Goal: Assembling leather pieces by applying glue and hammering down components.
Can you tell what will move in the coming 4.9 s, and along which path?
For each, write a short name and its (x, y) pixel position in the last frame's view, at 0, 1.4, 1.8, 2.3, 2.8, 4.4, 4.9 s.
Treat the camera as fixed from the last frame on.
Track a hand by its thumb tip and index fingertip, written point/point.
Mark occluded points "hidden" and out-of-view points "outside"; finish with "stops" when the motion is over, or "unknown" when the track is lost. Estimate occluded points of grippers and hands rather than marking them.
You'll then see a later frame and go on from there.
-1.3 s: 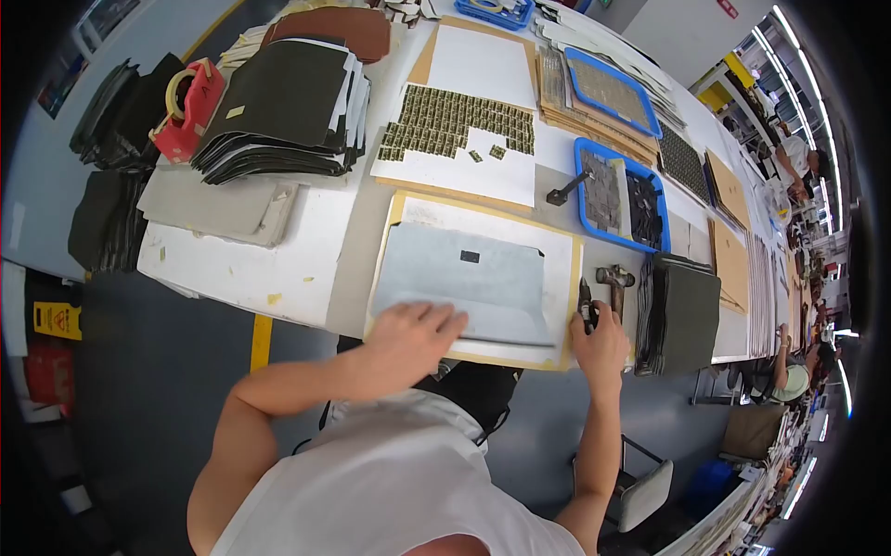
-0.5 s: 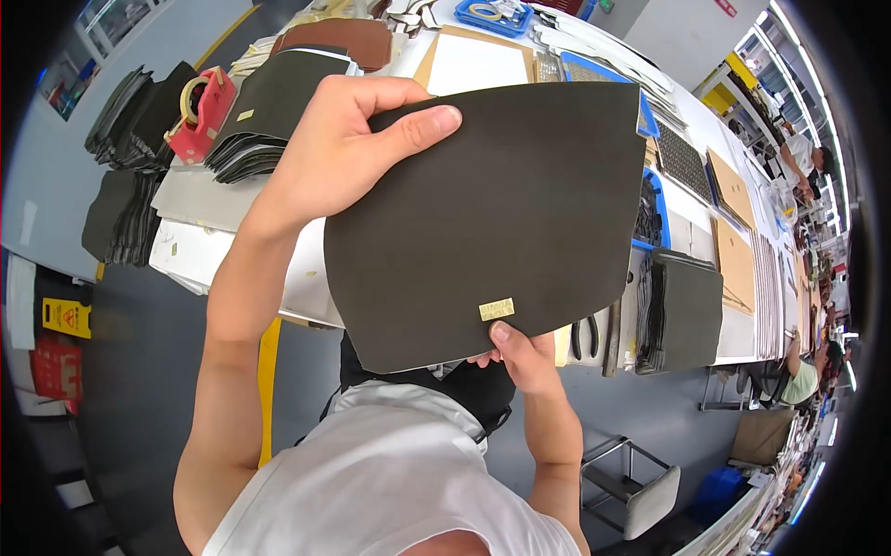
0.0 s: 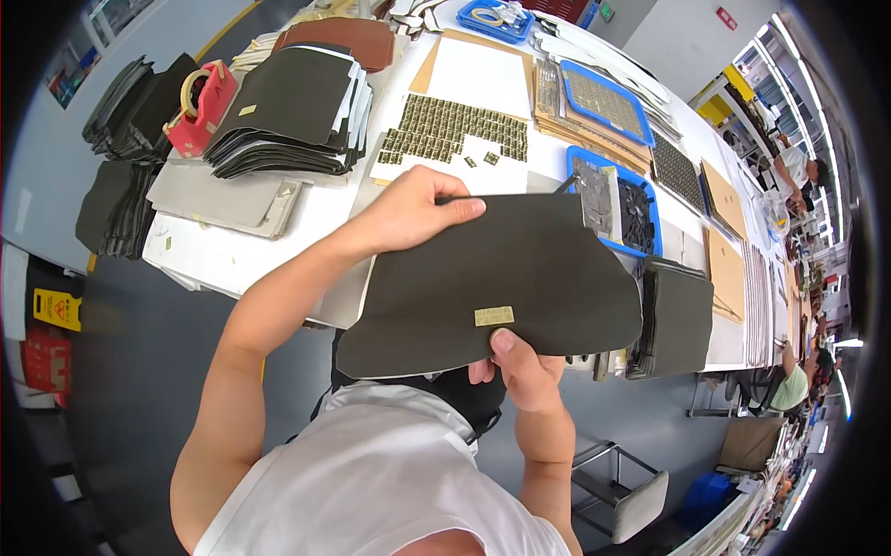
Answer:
dark leather panel with plain pale backing: (487, 282) outside (302, 93) stops
left hand: (483, 207)/(473, 220) (263, 22)/(269, 5) (286, 147)/(281, 91) (454, 256)/(468, 197) (462, 291)/(479, 249) (458, 284)/(473, 250) (458, 284)/(472, 251)
right hand: (496, 337)/(476, 317) (490, 305)/(493, 292) (497, 307)/(500, 287) (334, 319)/(340, 284) (639, 378)/(655, 357) (648, 360)/(658, 349) (648, 365)/(656, 352)

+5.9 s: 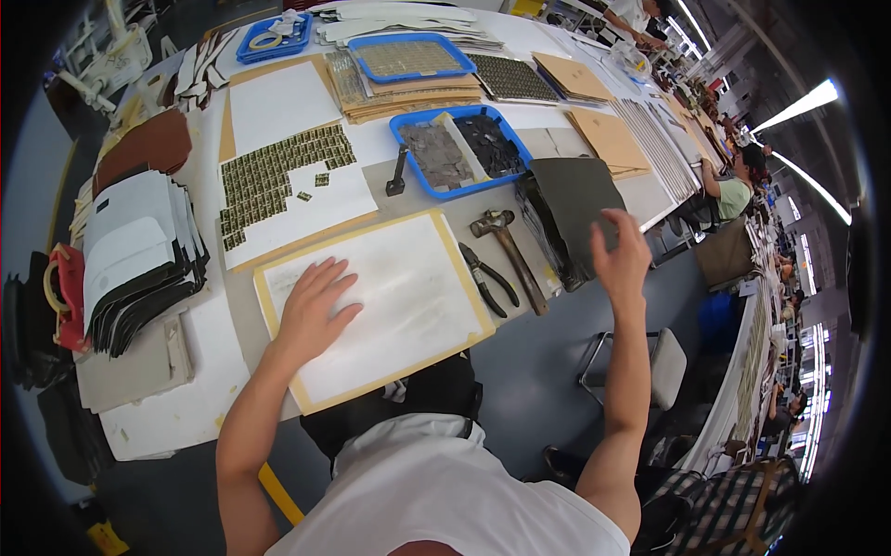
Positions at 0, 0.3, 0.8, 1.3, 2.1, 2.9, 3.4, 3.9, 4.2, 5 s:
dark leather panel with pale backing and white flap: (579, 203) (584, 207) (459, 255) (341, 330) (328, 338) (327, 340) (329, 341) (331, 342) (332, 342) (329, 328)
small gold logo plate: (303, 196) (303, 196) (303, 196) (313, 191) (336, 263) (323, 300) (323, 299) (324, 298) (324, 297) (318, 292)
left hand: (358, 308)/(353, 278) (357, 309)/(353, 279) (335, 276)/(345, 257) (299, 302)/(305, 270) (327, 292)/(325, 269) (324, 311)/(328, 280) (326, 311)/(328, 279) (326, 307)/(328, 278) (327, 306)/(330, 278) (316, 306)/(320, 277)
right hand: (596, 228)/(606, 218) (564, 247)/(575, 235) (452, 316)/(456, 312) (316, 191)/(311, 179) (352, 262)/(347, 254) (342, 304)/(341, 294) unknown

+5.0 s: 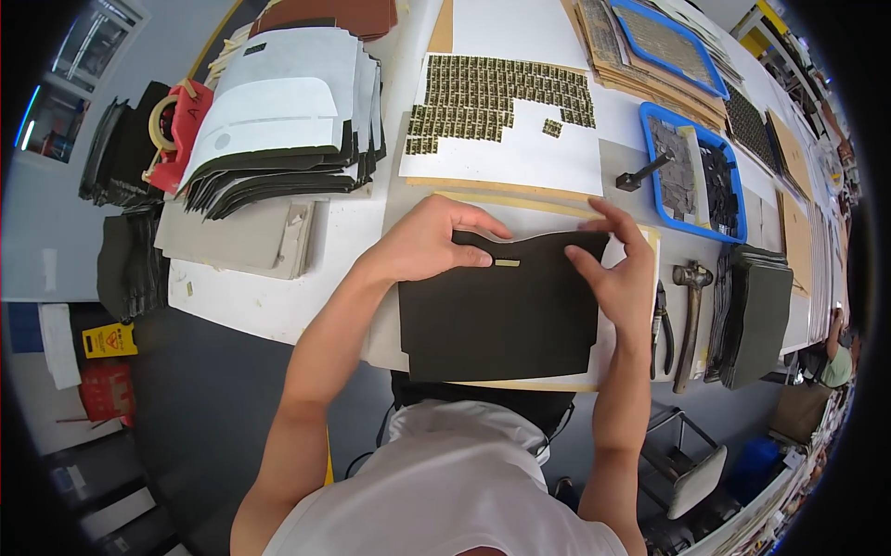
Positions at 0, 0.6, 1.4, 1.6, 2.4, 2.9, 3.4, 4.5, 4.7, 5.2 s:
dark leather panel with pale backing and white flap: (498, 309) (501, 312) (502, 316) (500, 318) (575, 435) (525, 290) (517, 293) stops
small grey metal backing plate: hidden hidden hidden hidden hidden hidden hidden hidden (662, 163) (703, 173)
left hand: (487, 267)/(506, 237) (492, 275)/(498, 240) (493, 280)/(505, 239) (496, 279)/(501, 245) (568, 357)/(615, 348) (476, 218)/(485, 171) (519, 273)/(523, 243) (527, 277)/(526, 232) (523, 278)/(521, 233) (515, 266)/(516, 235)
right hand: (572, 250)/(593, 206) (566, 252)/(574, 241) (556, 259)/(565, 250) (567, 245)/(564, 235) (587, 309)/(558, 285) (601, 287)/(605, 265) (674, 216)/(678, 199) (657, 164)/(657, 141) (658, 171)/(659, 157) (709, 172)/(704, 162)

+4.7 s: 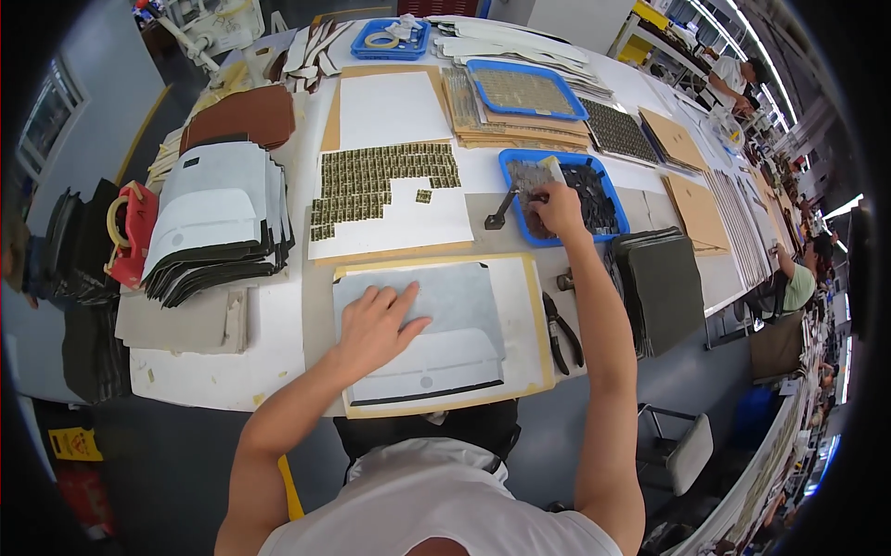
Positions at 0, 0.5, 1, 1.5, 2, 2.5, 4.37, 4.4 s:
small grey metal backing plate: (536, 196) (566, 191) (436, 275) (415, 295) stops
left hand: (424, 322)/(414, 286) (415, 314)/(410, 290) (414, 308)/(409, 288) (402, 304)/(406, 287) (405, 303)/(406, 290) (408, 301)/(409, 293) stops
right hand: (533, 204)/(533, 192) (570, 188)/(565, 181) (443, 283)/(441, 274) (430, 302)/(430, 290) (431, 300)/(428, 288) (434, 299)/(431, 287) (576, 195)/(578, 185) (576, 196)/(577, 186)

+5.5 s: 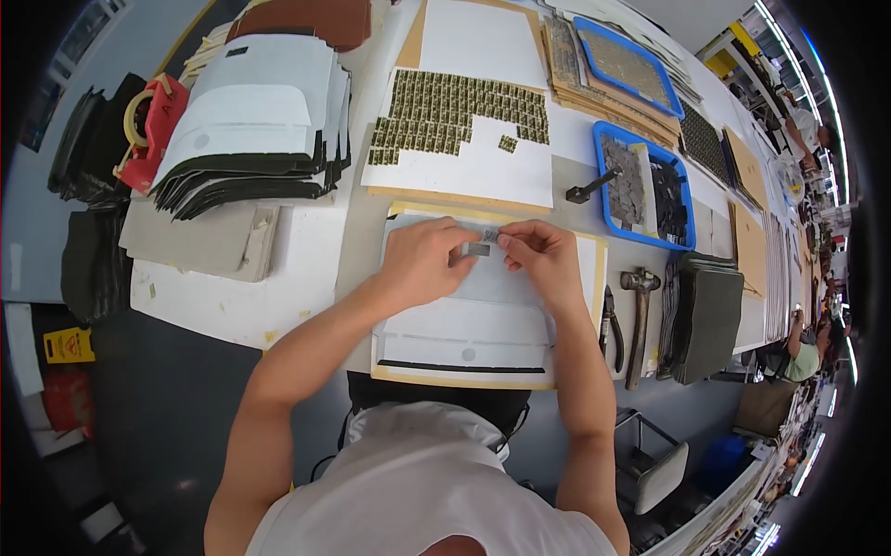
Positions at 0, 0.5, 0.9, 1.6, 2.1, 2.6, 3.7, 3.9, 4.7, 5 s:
small black rectangular patch: (491, 235) (476, 249) stops
black square-headed punch: (590, 188) (590, 188) (590, 188) (590, 188) (590, 188) (537, 229) (497, 237) stops
ball-peen hammer: (640, 322) (640, 322) (640, 322) (640, 322) (640, 322) (640, 322) (640, 322) (640, 322) (652, 244) (578, 265)
left hand: (468, 261)/(473, 246) (464, 259)/(470, 245) (466, 257)/(470, 248) (476, 257)/(474, 250) (477, 256)/(476, 250) (479, 260)/(479, 246) (469, 260)/(474, 242) (483, 256)/(486, 232) (474, 250)/(480, 236) (481, 256)/(485, 239)
right hand: (504, 239)/(502, 233) (488, 252)/(490, 248) (490, 251)/(494, 246) (495, 252)/(499, 245) (595, 194)/(609, 185) (523, 234)/(525, 224) (500, 264)/(498, 210) (583, 280)/(597, 233) (638, 303)/(641, 292) (609, 314)/(626, 308)

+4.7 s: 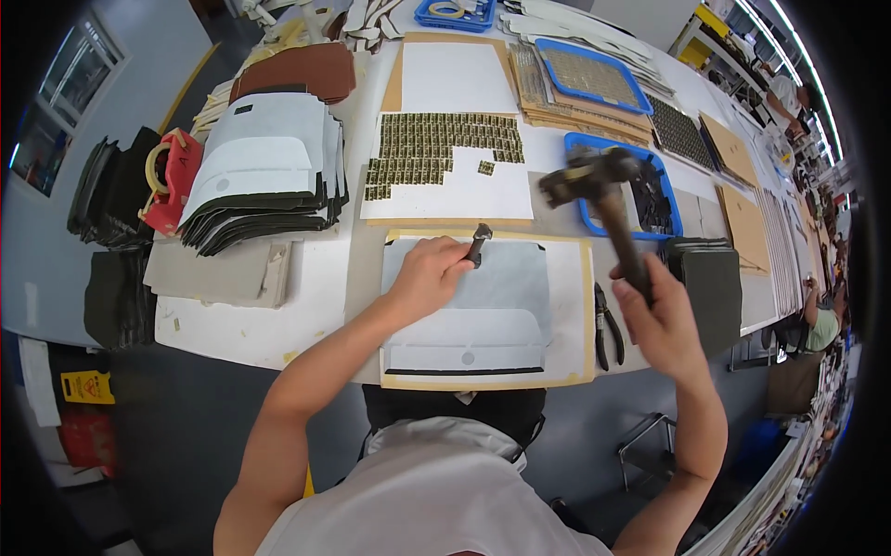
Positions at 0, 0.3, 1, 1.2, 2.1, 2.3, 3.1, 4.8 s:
black square-headed punch: (477, 246) (483, 250) (477, 248) (487, 251) (464, 244) (506, 197) (560, 196) (560, 196)
ball-peen hammer: (617, 229) (548, 258) (791, 157) (552, 255) (638, 282) (627, 299) (627, 310) (626, 296)
black pliers: (606, 321) (606, 321) (606, 321) (606, 321) (606, 321) (606, 321) hidden (507, 268)
left hand: (466, 266)/(471, 253) (473, 271)/(475, 256) (467, 270)/(466, 256) (478, 268)/(481, 256) (464, 263)/(467, 251) (504, 213)/(501, 203) (485, 342)/(491, 305) unknown
right hand: (615, 287)/(618, 277) (585, 298)/(602, 291) (742, 178)/(719, 180) (602, 291)/(618, 281) (634, 305)/(636, 308) (620, 324)/(635, 306) (622, 346)/(618, 317) (532, 269)/(526, 259)

